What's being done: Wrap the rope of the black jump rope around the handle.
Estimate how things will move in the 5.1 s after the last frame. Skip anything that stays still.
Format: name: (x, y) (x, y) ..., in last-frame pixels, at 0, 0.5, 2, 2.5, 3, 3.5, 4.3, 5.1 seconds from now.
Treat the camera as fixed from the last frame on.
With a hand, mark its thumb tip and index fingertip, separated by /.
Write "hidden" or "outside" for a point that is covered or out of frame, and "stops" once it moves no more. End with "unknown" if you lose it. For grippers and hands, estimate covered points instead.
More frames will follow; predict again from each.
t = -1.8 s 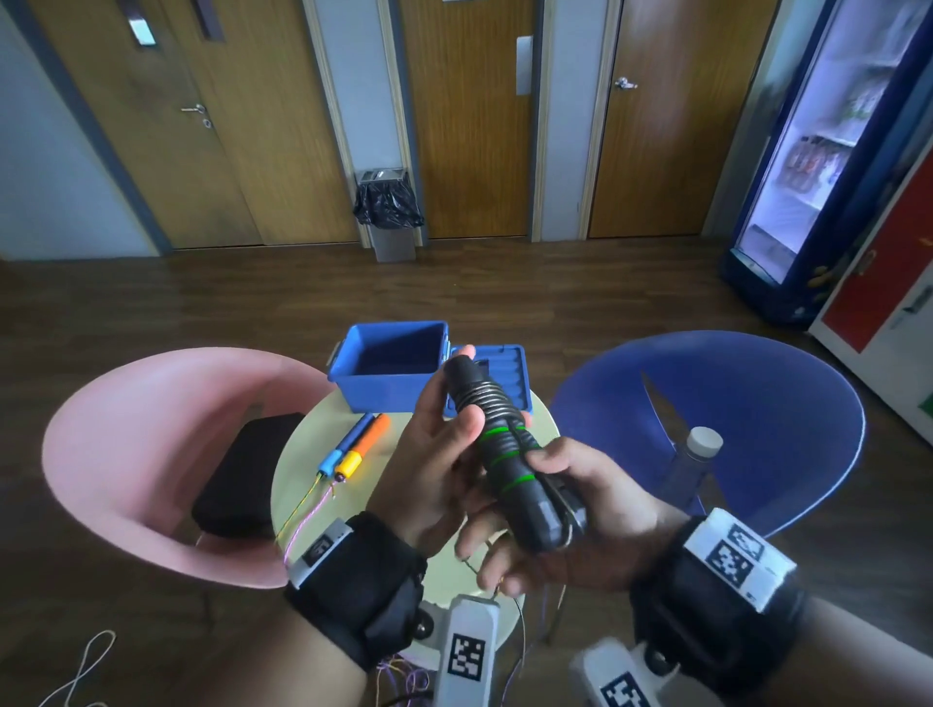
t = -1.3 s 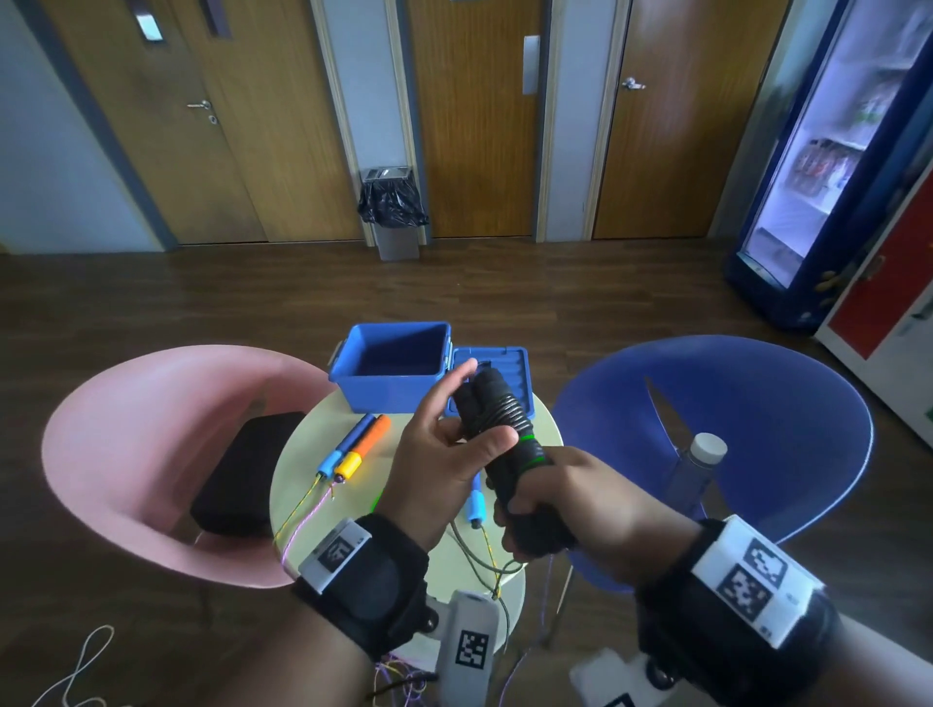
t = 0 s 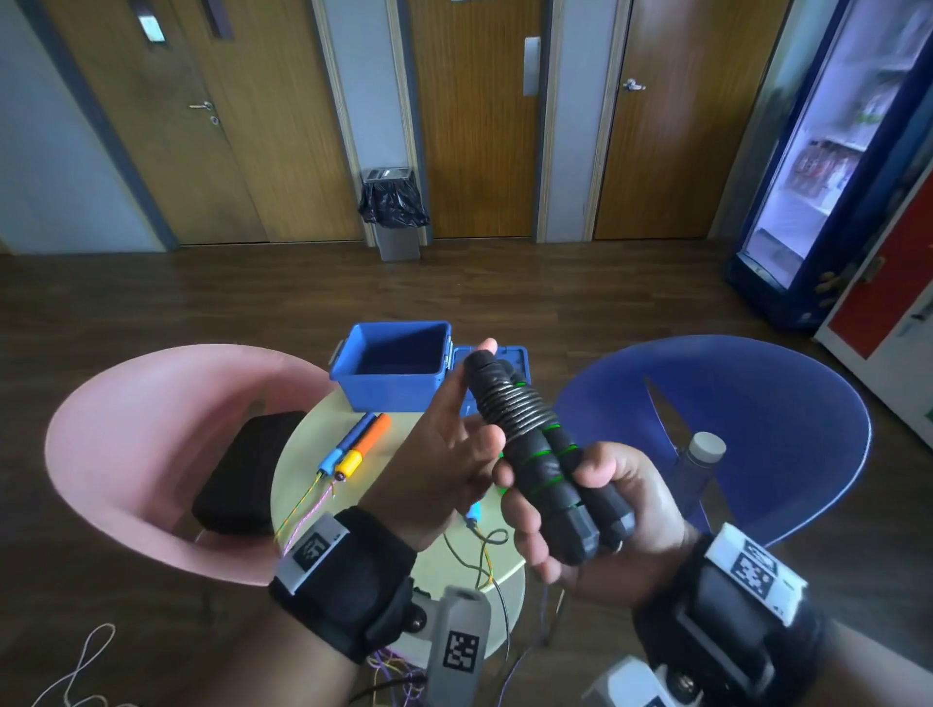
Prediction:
black jump rope with green rings: (539, 452) (505, 420) (515, 415) (521, 441) (559, 414) (533, 434) (527, 431) (520, 435)
left hand: (521, 428)/(499, 350) (528, 428)/(466, 359) (545, 417)/(466, 330) (511, 443)/(482, 373) (494, 471)/(487, 476) (485, 440)/(486, 423) (503, 428)/(482, 467) (490, 453)/(468, 478)
right hand: (536, 472)/(471, 473) (507, 498)/(516, 483) (515, 472)/(502, 460) (528, 493)/(505, 486) (555, 458)/(496, 430) (515, 494)/(489, 475) (510, 481)/(501, 469) (522, 508)/(500, 483)

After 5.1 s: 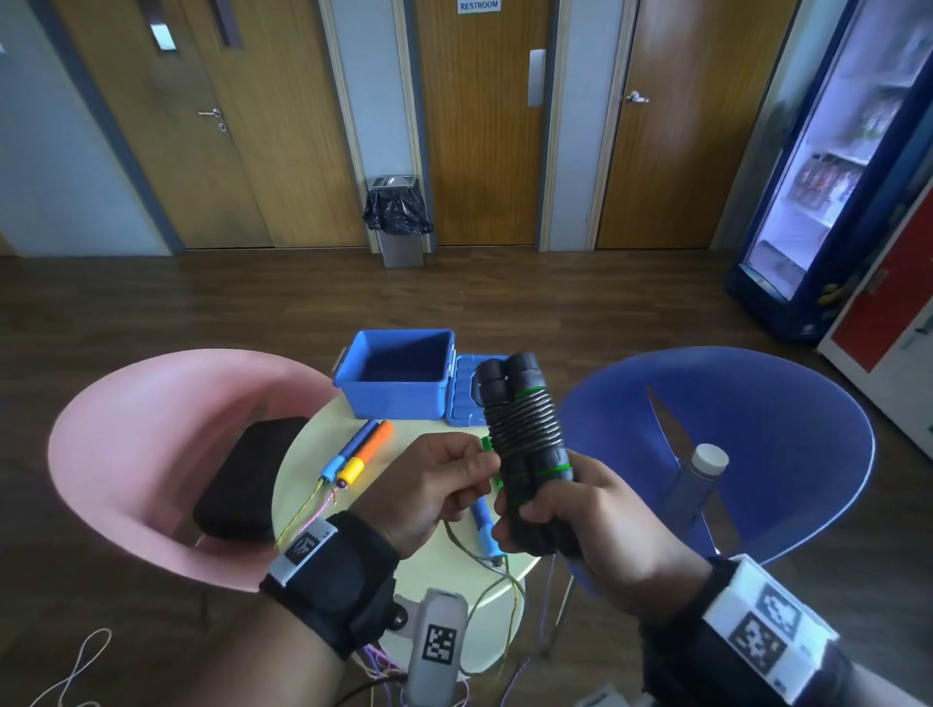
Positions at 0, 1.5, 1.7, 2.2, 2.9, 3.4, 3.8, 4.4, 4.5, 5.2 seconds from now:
black jump rope with green rings: (526, 448) (519, 460) (518, 468) (534, 461) (513, 448) (530, 424) (538, 418) (495, 431) (480, 410) (499, 433)
left hand: (496, 465)/(473, 489) (510, 455)/(491, 380) (498, 462)/(474, 380) (520, 456)/(497, 360) (505, 442)/(453, 354) (487, 439)/(472, 364) (493, 443)/(487, 390) (488, 420)/(465, 360) (478, 408)/(440, 351) (508, 433)/(487, 374)
right hand: (528, 521)/(506, 496) (545, 542)/(498, 527) (557, 543)/(483, 526) (545, 485)/(467, 483) (523, 515)/(495, 504) (539, 491)/(502, 473) (548, 489)/(510, 465) (532, 418)/(466, 459) (536, 413)/(488, 439) (504, 463)/(503, 452)

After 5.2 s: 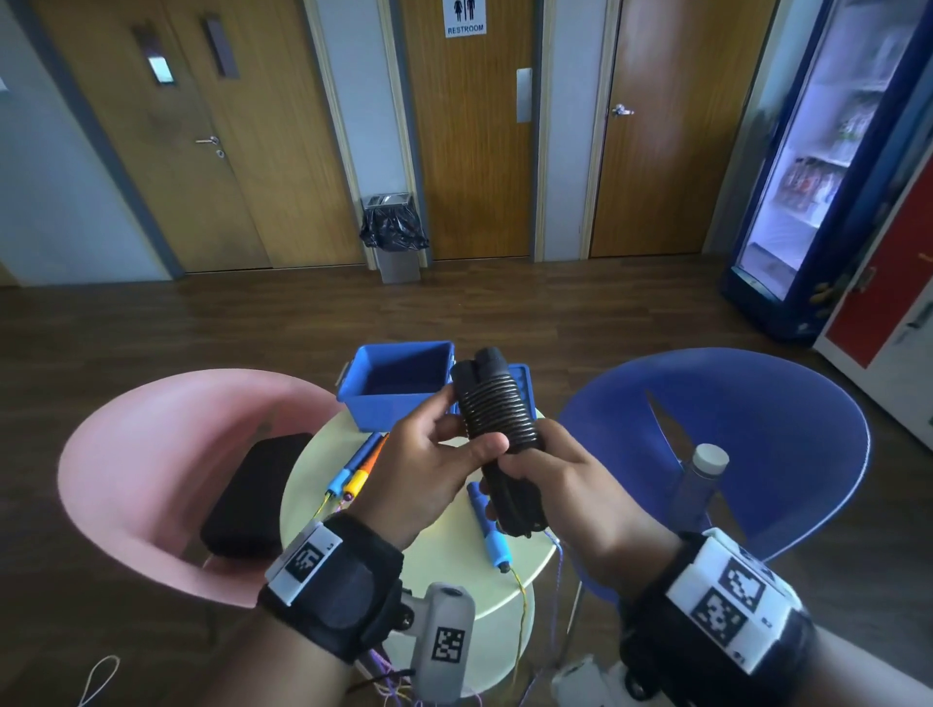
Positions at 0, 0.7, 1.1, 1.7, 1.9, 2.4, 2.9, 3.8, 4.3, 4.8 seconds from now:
black jump rope with green rings: (500, 434) (488, 435) (497, 438) (503, 414) (503, 424) (485, 419) (470, 432) (500, 469) (417, 497) (417, 478)
left hand: (508, 433)/(486, 379) (459, 448)/(447, 371) (483, 434)/(479, 380) (528, 434)/(443, 344) (507, 430)/(447, 344) (467, 443)/(419, 352) (468, 439)/(420, 343) (511, 511)/(493, 429) (420, 452)/(434, 477) (435, 463)/(430, 470)
right hand: (505, 463)/(504, 453) (496, 418)/(462, 449) (515, 405)/(447, 451) (499, 501)/(510, 481) (502, 498)/(505, 490) (492, 491)/(476, 485) (488, 473)/(431, 494) (528, 412)/(512, 525) (510, 483)/(507, 457) (492, 479)/(471, 485)

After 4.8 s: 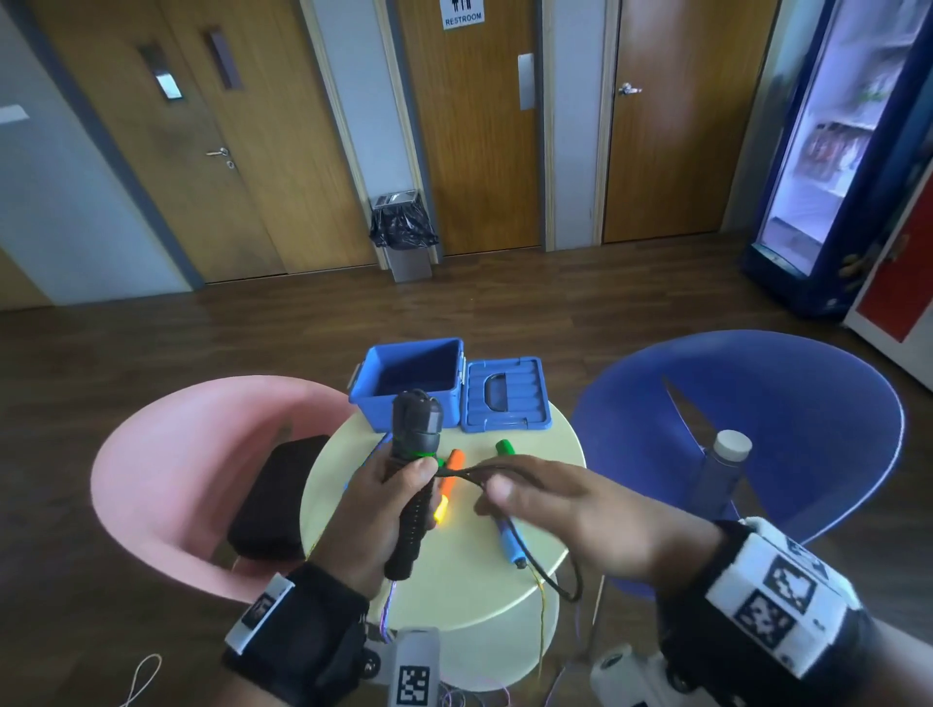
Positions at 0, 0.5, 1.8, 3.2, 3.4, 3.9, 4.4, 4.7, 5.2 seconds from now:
black jump rope with green rings: (414, 481) (433, 437) (253, 453) (242, 443) (234, 441) (225, 454) (219, 426) (223, 429) (209, 479)
left hand: (432, 466)/(431, 472) (457, 470)/(428, 446) (250, 403)/(293, 442) (245, 393)/(289, 440) (236, 393)/(277, 428) (249, 419)/(256, 433) (219, 425)/(226, 441) (224, 433)/(229, 450) (228, 439)/(240, 469)
right hand: (486, 480)/(469, 486) (480, 473)/(480, 487) (254, 424)/(275, 382) (259, 414)/(266, 404) (264, 397)/(257, 405) (243, 421)/(243, 424) (239, 428)/(239, 438) (221, 442)/(234, 446) (239, 443)/(263, 443)

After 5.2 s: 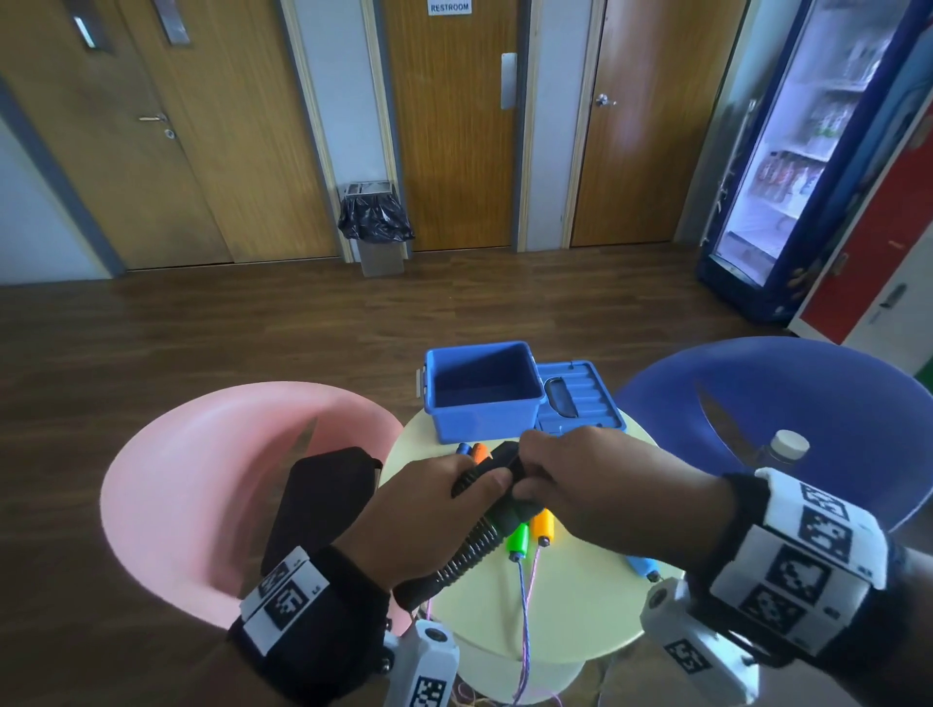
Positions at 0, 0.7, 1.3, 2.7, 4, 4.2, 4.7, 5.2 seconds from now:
black jump rope with green rings: (472, 528) (472, 556) (524, 481) (703, 453) (738, 414) (733, 408) (793, 430) (771, 469)
left hand: (505, 478)/(476, 510) (493, 486)/(494, 536) (516, 394)/(574, 469) (674, 396)/(696, 436) (681, 374)/(725, 395) (673, 374)/(714, 394) (766, 359)/(700, 338) (764, 505)/(730, 449)
right hand: (512, 482)/(539, 480) (517, 470)/(553, 469) (575, 446)/(558, 381) (726, 478)/(742, 439) (814, 515)/(774, 439) (816, 497)/(778, 436) (880, 483)/(816, 459) (873, 454)/(785, 484)

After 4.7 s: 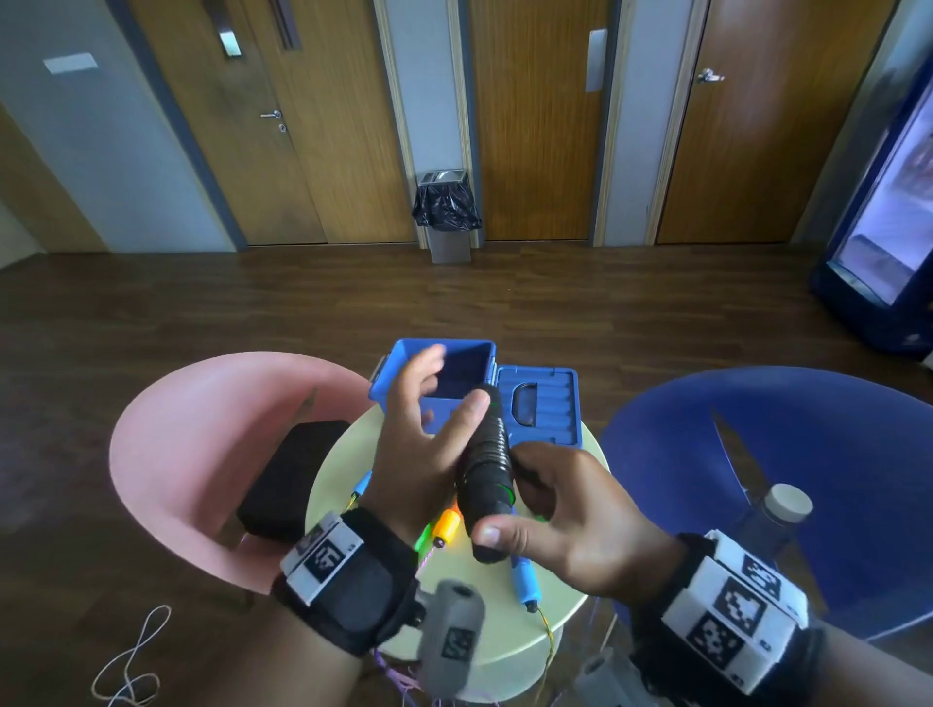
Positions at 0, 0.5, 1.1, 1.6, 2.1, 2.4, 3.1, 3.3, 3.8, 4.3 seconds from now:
black jump rope with green rings: (487, 469) (480, 508) (466, 531) (484, 486) (496, 498) (504, 501) (508, 525) (507, 540) (474, 569) (438, 540)
left hand: (480, 387)/(466, 356) (493, 547)/(472, 479) (466, 560)/(455, 509) (426, 413)/(441, 437) (456, 410)/(463, 443) (466, 414)/(477, 442) (469, 470)/(491, 474) (474, 482)/(488, 482) (490, 534)/(484, 550) (442, 508)/(458, 496)
right hand: (471, 542)/(527, 508) (486, 510)/(509, 529) (467, 536)/(499, 556) (499, 526)/(489, 512) (516, 561)/(507, 527) (521, 559)/(517, 533) (515, 553)/(515, 558) (503, 565)/(508, 573) (467, 602)/(495, 581) (471, 586)/(466, 542)

